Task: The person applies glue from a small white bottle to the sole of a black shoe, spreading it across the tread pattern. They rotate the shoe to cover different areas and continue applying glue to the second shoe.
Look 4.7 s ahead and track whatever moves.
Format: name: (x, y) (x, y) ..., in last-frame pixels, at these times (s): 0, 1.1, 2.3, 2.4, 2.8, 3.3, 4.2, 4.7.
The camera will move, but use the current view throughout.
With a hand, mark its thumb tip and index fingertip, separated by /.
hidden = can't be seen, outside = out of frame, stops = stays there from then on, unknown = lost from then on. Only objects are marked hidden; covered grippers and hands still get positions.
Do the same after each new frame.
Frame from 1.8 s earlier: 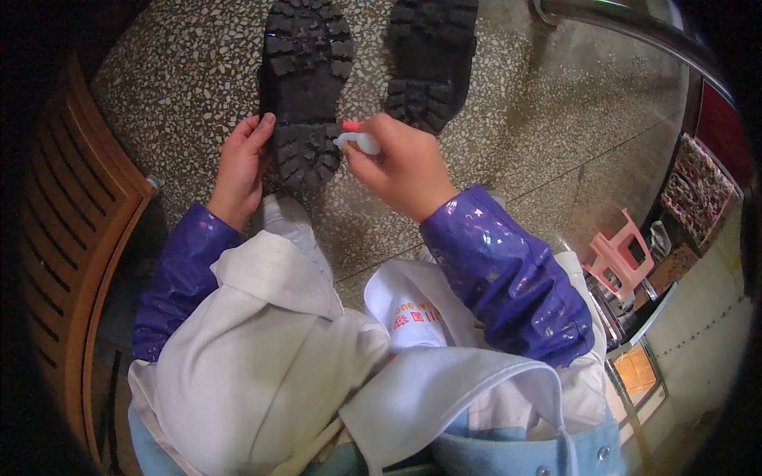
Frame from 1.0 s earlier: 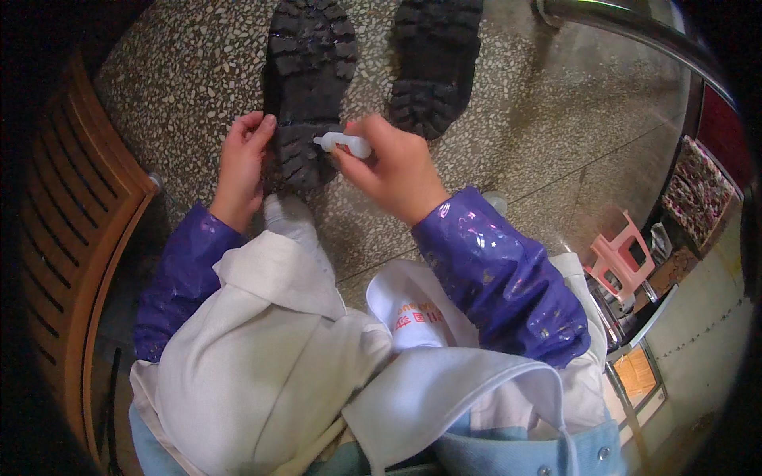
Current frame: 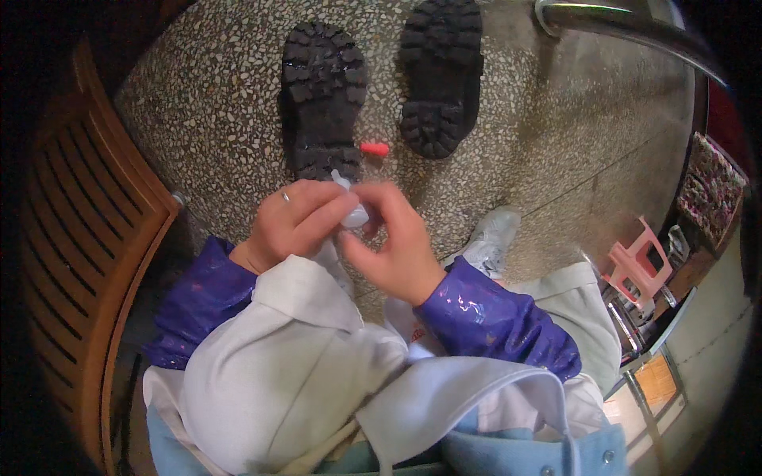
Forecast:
small white glue bottle: (352, 207) (347, 201) (344, 192) (343, 191) (344, 186) (347, 182) (344, 183) (352, 196)
left hand: (333, 222)/(349, 197) (336, 231)/(351, 201) (333, 234)/(350, 209) (334, 233)/(351, 208) (346, 227)/(362, 205) (350, 219)/(367, 203) (345, 219)/(365, 200) (339, 217)/(352, 196)
right hand: (344, 235)/(354, 196) (337, 237)/(362, 199) (352, 232)/(354, 193) (349, 232)/(354, 194) (356, 232)/(361, 194) (358, 218)/(366, 186) (355, 222)/(362, 186) (351, 229)/(354, 179)

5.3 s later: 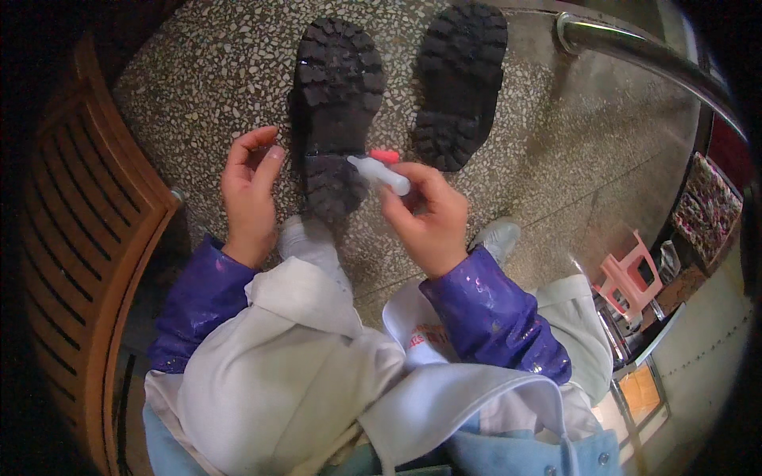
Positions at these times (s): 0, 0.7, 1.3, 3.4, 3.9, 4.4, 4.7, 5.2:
small white glue bottle: (382, 175) (366, 197) (355, 203) (391, 191) (388, 186) (397, 185) stops
left hand: (281, 154)/(276, 133) (282, 159)/(289, 149) (290, 162)/(294, 151) (296, 164)/(301, 156) (297, 164)/(301, 154) (301, 165)/(302, 154) (309, 178)/(299, 161) (325, 192)/(308, 170)
right hand: (381, 193)/(395, 172) (366, 227)/(376, 203) (359, 227)/(367, 206) (380, 204)/(395, 190) (383, 198)/(398, 190) (390, 191)/(408, 188) stops

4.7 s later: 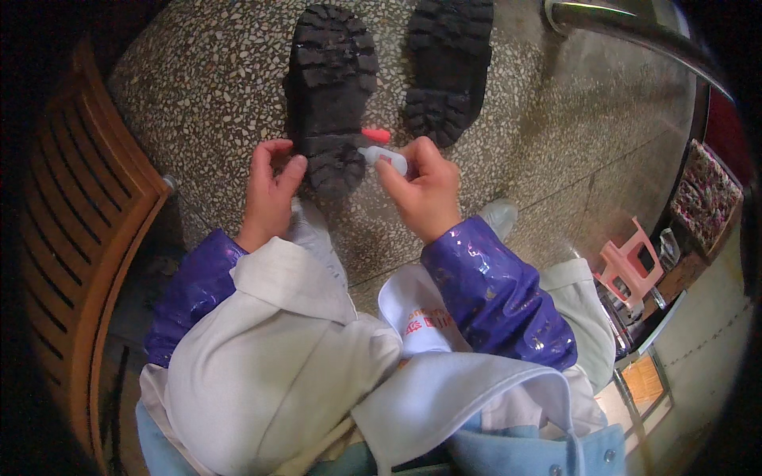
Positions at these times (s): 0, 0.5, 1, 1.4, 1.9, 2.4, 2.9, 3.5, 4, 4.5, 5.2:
small white glue bottle: (386, 159) (388, 160) (498, 105) (460, 125) (480, 147) (470, 161) (471, 167) (454, 159) (369, 121) (356, 151) (343, 146)
black shoe with treaded sole: (331, 104) (331, 104) (382, 108) (404, 87) (428, 99) (423, 92) (422, 94) (412, 106) (338, 99) stops
left hand: (300, 159)/(290, 143) (317, 171)/(299, 151) (319, 180)/(317, 140) (313, 196)/(312, 131) (329, 179)/(351, 143) (323, 171)/(350, 136) (322, 192)/(354, 142) (330, 188)/(351, 142) (296, 155)/(287, 133) (294, 163)/(298, 149) (294, 165)/(297, 152)
right hand: (381, 164)/(401, 165) (383, 166)/(401, 166) (523, 126)/(508, 106) (491, 131)/(474, 117) (495, 154)/(501, 144) (474, 178)/(498, 157) (479, 185)/(498, 165) (446, 176)/(475, 154) (375, 121)/(379, 122) (355, 159)/(368, 147) (338, 154)/(353, 145)

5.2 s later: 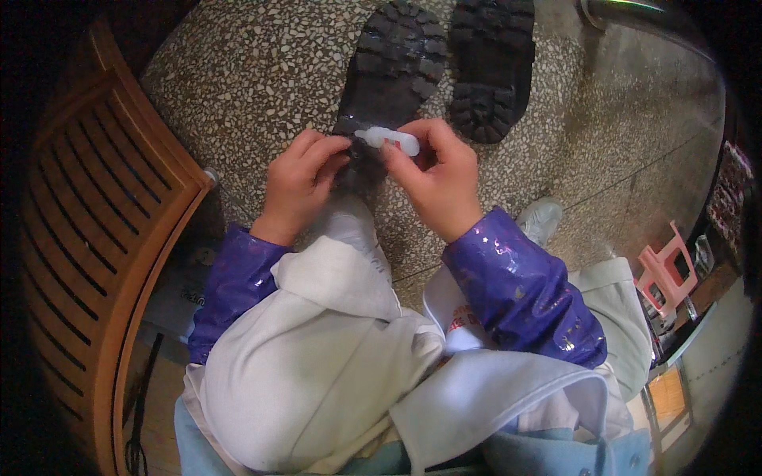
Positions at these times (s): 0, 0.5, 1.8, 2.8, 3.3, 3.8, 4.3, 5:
small white glue bottle: (391, 140) (391, 144) (393, 138) (379, 149) (376, 150) (373, 156) stops
left hand: (340, 158)/(343, 146) (337, 156)/(342, 142) (344, 156)/(346, 141) (337, 155)/(341, 147) (335, 157)/(342, 150) (336, 161)/(341, 154) (354, 177)/(330, 149) (372, 194)/(377, 101)
right hand: (386, 148)/(401, 139) (387, 151)/(401, 143) (388, 145)/(405, 138) (380, 159)/(392, 148) (373, 155)/(393, 152) (371, 166)/(391, 159) (374, 167)/(390, 157) (368, 171)/(374, 151)

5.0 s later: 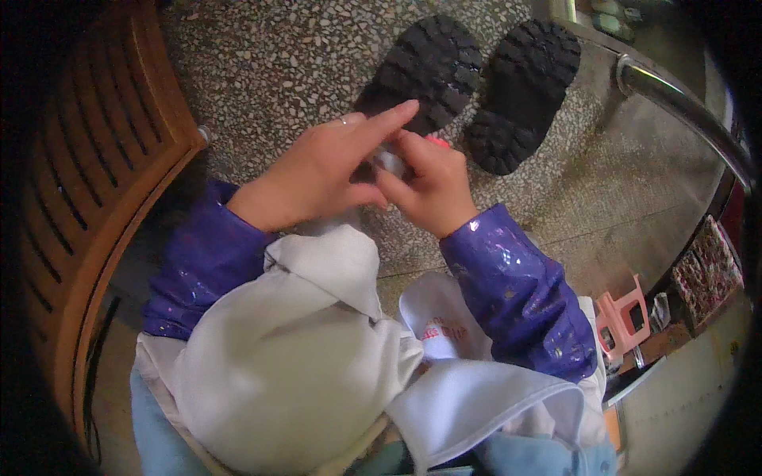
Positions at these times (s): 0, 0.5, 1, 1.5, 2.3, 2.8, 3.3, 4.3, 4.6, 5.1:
small white glue bottle: (391, 162) (378, 162) (376, 159) (379, 162) (370, 164) (379, 165) (381, 158) (424, 166) (541, 239) (611, 365)
black shoe with treaded sole: (413, 98) (413, 102) (412, 97) (406, 101) (406, 100) (407, 101) (403, 106) (441, 116) (560, 155) (647, 290)
left hand: (377, 199)/(411, 108) (369, 201)/(392, 134) (365, 200)/(389, 125) (339, 166)/(358, 127) (355, 168)/(367, 150) (354, 167)/(373, 146) (345, 154)/(344, 109) (374, 166)/(382, 132) (447, 199)/(477, 144) (577, 317)/(596, 264)
right hand: (377, 174)/(389, 155) (365, 179)/(378, 155) (366, 173)/(380, 155) (376, 177)/(394, 164) (380, 177)/(389, 167) (378, 175)/(390, 166) (380, 172)/(398, 163) (431, 181)/(441, 166) (549, 262)/(567, 226) (610, 370)/(631, 362)

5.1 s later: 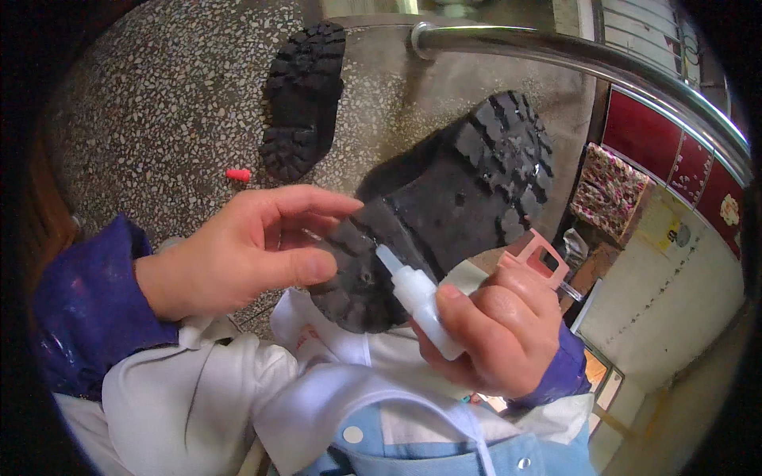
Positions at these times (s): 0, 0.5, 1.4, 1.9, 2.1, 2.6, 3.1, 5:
small white glue bottle: (425, 307) (443, 324) (452, 322) (502, 321) (487, 322) (442, 323) (432, 322) (447, 310)
black shoe with treaded sole: (438, 211) (444, 243) (441, 249) (445, 235) (447, 231) (448, 236) (434, 244) (415, 257)
left hand: (338, 268)/(362, 212) (363, 297)/(381, 244) (361, 305)/(377, 244) (362, 301)/(374, 231) (360, 302)/(373, 227) (356, 305)/(374, 232) (353, 305)/(374, 238) (360, 294)/(366, 246)
right hand: (440, 314)/(442, 293) (447, 323)/(458, 314) (447, 330)/(465, 307) (470, 341)/(517, 302) (462, 349)/(494, 310) (435, 344)/(454, 318) (427, 345)/(443, 312) (437, 320)/(458, 305)

